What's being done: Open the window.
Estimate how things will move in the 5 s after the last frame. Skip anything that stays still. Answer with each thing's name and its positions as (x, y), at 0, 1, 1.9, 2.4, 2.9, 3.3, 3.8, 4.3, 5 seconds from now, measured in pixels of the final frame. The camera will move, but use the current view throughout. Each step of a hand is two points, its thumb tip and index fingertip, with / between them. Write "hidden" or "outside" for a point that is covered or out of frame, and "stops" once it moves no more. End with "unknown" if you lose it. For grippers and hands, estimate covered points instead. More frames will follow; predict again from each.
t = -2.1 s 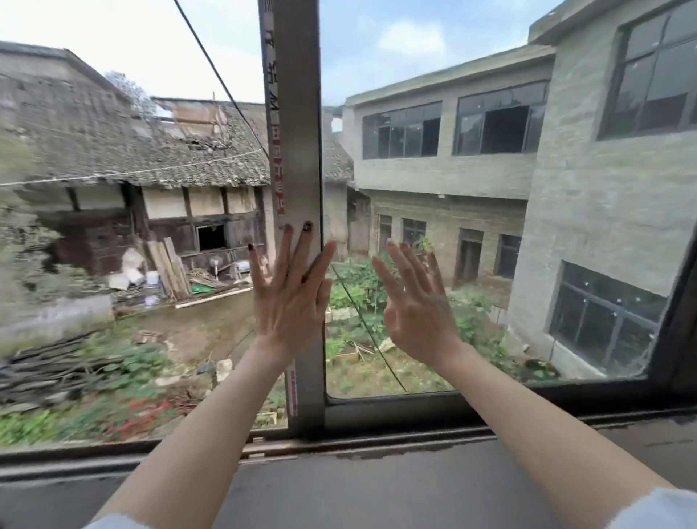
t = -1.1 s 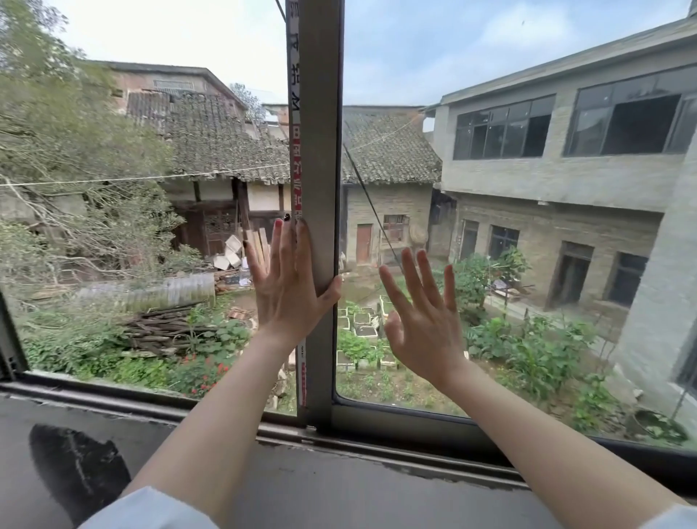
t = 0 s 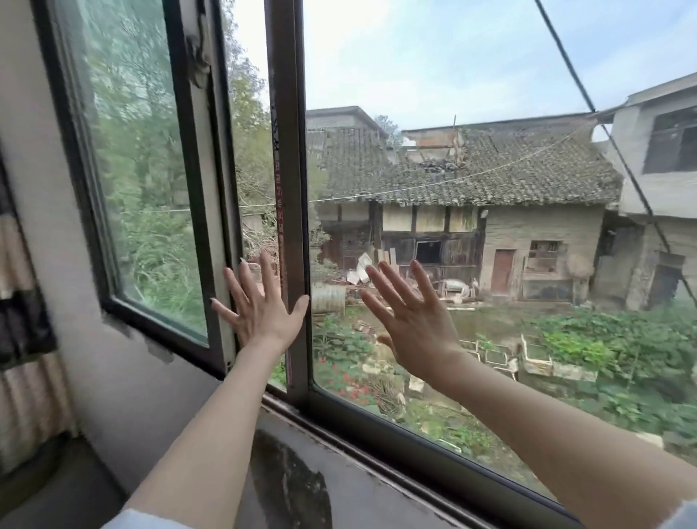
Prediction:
sliding window pane with red-lettered tape: (490, 229) (396, 232) outside hidden hidden hidden hidden hidden hidden
left hand: (305, 294)/(259, 250) (239, 298)/(228, 289) outside unknown
right hand: (370, 330)/(359, 281) (302, 306)/(286, 268) unknown

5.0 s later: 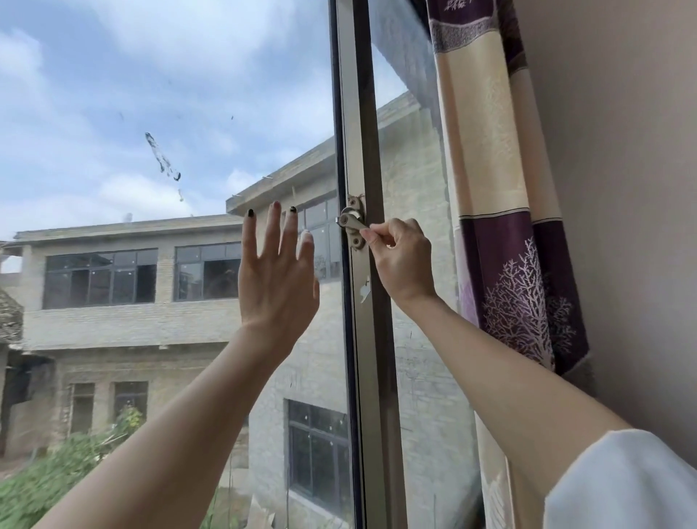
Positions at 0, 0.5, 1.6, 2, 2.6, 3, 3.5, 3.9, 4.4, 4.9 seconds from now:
sliding window pane with plain metal frame: (180, 245) (180, 245) (180, 245) (44, 493) (88, 501) (222, 445) (245, 441) (300, 399) (329, 384) (364, 380)
metal window latch: (354, 221) (358, 238) (358, 238) (358, 238) (358, 238) (358, 238) (358, 238) (358, 238) (358, 238) hidden
left hand: (315, 267)/(306, 226) (298, 285)/(298, 244) unknown
right hand: (365, 228)/(372, 230) (365, 280)/(360, 263) unknown

